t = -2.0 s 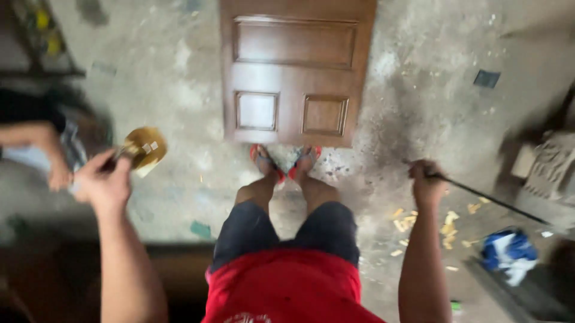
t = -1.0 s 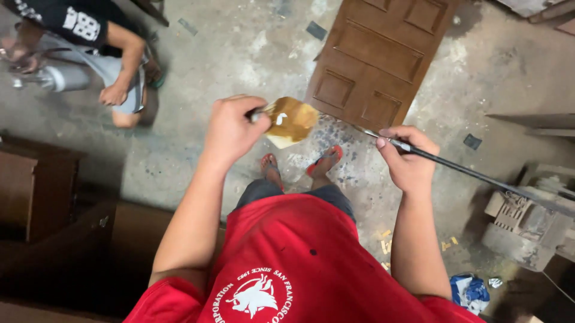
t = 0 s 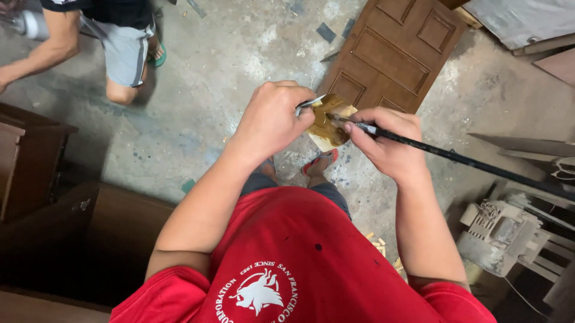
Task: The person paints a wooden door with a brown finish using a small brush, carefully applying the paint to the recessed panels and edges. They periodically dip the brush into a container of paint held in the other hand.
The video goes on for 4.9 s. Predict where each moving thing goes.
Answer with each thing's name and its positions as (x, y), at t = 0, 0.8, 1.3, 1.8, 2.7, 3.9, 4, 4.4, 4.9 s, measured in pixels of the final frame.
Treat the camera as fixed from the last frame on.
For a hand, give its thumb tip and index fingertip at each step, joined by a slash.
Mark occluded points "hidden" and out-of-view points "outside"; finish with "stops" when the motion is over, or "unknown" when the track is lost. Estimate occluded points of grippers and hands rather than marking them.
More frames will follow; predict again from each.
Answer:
long black-handled paintbrush: (445, 154) (439, 142) (434, 132) (429, 127) (441, 118) (425, 91) (436, 92) (512, 160) (499, 191)
small makeshift paint tray with brown paint: (330, 121) (325, 122) (315, 121) (313, 119) (303, 150) (291, 151) (281, 145) (200, 123) (243, 78)
left hand: (306, 106)/(314, 102) (299, 106)/(302, 109) (290, 103)/(292, 107) (289, 105)/(289, 109) (280, 128)/(292, 124) (268, 129)/(284, 123) (262, 124)/(277, 118) (173, 115)/(178, 104) (224, 68)/(227, 63)
right hand: (349, 120)/(352, 123) (356, 110)/(361, 112) (343, 108)/(352, 109) (343, 106)/(351, 108) (368, 138)/(369, 136) (367, 115)/(367, 112) (377, 111)/(373, 102) (468, 139)/(479, 144) (464, 161)/(465, 166)

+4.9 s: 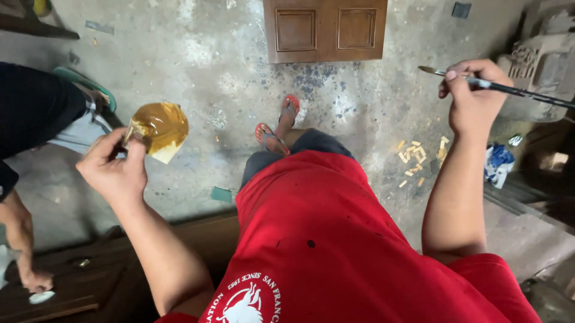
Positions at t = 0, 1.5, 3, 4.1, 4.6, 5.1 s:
long black-handled paintbrush: (506, 90) (332, 96) (336, 98) outside outside outside
small makeshift paint tray with brown paint: (159, 130) outside outside outside outside (228, 1)
left hand: (132, 137)/(131, 129) outside outside outside outside (213, 0)/outside
right hand: (449, 70)/(453, 76) (320, 72)/(319, 74) (327, 73)/(328, 73) outside outside outside

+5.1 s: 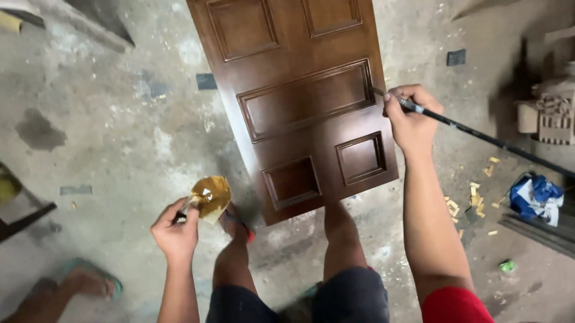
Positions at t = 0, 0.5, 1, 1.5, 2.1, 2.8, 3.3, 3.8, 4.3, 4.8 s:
long black-handled paintbrush: (467, 130) (380, 98) (364, 82) (357, 86) (491, 76) (402, 41) (443, 60) (387, 140) (386, 148) (341, 114)
small makeshift paint tray with brown paint: (210, 197) (282, 222) (310, 243) (320, 241) (315, 232) (262, 195) (211, 221) (102, 200) (112, 5) outside
left hand: (192, 205)/(188, 199) (274, 232)/(265, 231) (304, 256)/(294, 254) (314, 253)/(304, 250) (309, 247)/(303, 245) (257, 208)/(253, 207) (195, 238)/(191, 234) (62, 208)/(64, 200) outside outside
right hand: (387, 95)/(390, 96) (359, 83)/(370, 68) (349, 82)/(352, 57) (342, 79)/(349, 56) (461, 62)/(430, 72) (331, 49)/(334, 44) (390, 50)/(389, 47) (325, 99)/(328, 98) (337, 107)/(334, 111) (316, 73)/(310, 83)

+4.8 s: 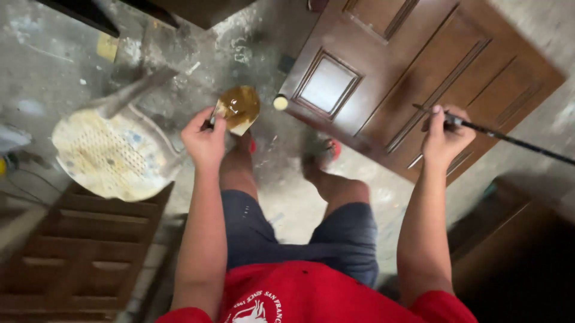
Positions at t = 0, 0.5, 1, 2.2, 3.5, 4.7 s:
long black-handled paintbrush: (494, 135) (414, 97) (325, 100) (305, 102) (300, 103) (297, 103)
small makeshift paint tray with brown paint: (238, 109) (248, 58) (268, 35) (271, 40) (275, 39) (278, 39)
left hand: (218, 114)/(216, 108) (230, 57)/(228, 54) (249, 34)/(241, 38) (253, 35)/(243, 38) (257, 34)/(247, 36) (260, 34)/(250, 36)
right hand: (440, 106)/(438, 115) (379, 86)/(382, 93) (296, 94)/(301, 91) (288, 100)/(292, 96) (286, 102)/(290, 99) (283, 101)/(288, 98)

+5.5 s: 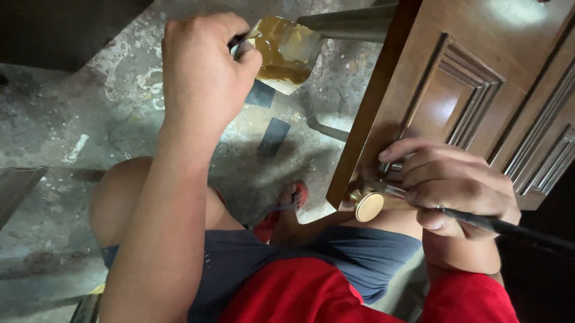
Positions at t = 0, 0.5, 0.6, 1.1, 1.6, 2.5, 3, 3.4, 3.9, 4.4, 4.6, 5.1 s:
long black-handled paintbrush: (492, 224) (493, 229) (495, 228) (495, 227) (554, 230) outside outside outside outside (535, 186) (525, 181) outside
small makeshift paint tray with brown paint: (285, 54) (284, 51) (285, 52) (287, 52) (295, 58) (259, 96) (261, 76) (259, 82) (238, 90) (183, 92) (187, 93) (234, 80)
left hand: (236, 51)/(220, 63) (236, 50)/(219, 62) (236, 50)/(219, 62) (237, 52)/(219, 61) (247, 56)/(230, 62) (228, 112)/(237, 105) (224, 98)/(222, 80) (225, 94)/(224, 82) (205, 98)/(201, 79) (156, 94)/(141, 73) (161, 90)/(142, 69) (205, 85)/(194, 63)
right hand: (426, 227)/(412, 202) (426, 228)/(411, 203) (427, 229)/(410, 206) (430, 229)/(412, 204) (514, 226)/(503, 230) (507, 157)/(502, 155) outside outside outside/(571, 165) (542, 191)/(523, 178) (535, 197)/(520, 178) outside

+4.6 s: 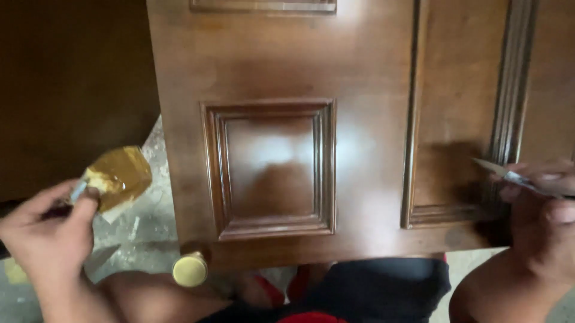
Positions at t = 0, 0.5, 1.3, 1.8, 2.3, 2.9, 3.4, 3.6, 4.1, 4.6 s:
long black-handled paintbrush: (544, 188) outside outside outside outside outside outside outside outside outside
small makeshift paint tray with brown paint: (119, 180) (148, 162) (137, 149) (112, 161) outside outside outside outside outside outside
left hand: (90, 185)/(76, 175) (117, 174)/(108, 161) (110, 160)/(107, 146) (80, 174)/(77, 160) outside outside outside outside outside outside/(192, 320)
right hand: (563, 212)/(541, 184) outside (490, 273)/(484, 268) (493, 265)/(504, 259) outside outside outside outside outside (476, 265)/(488, 262)

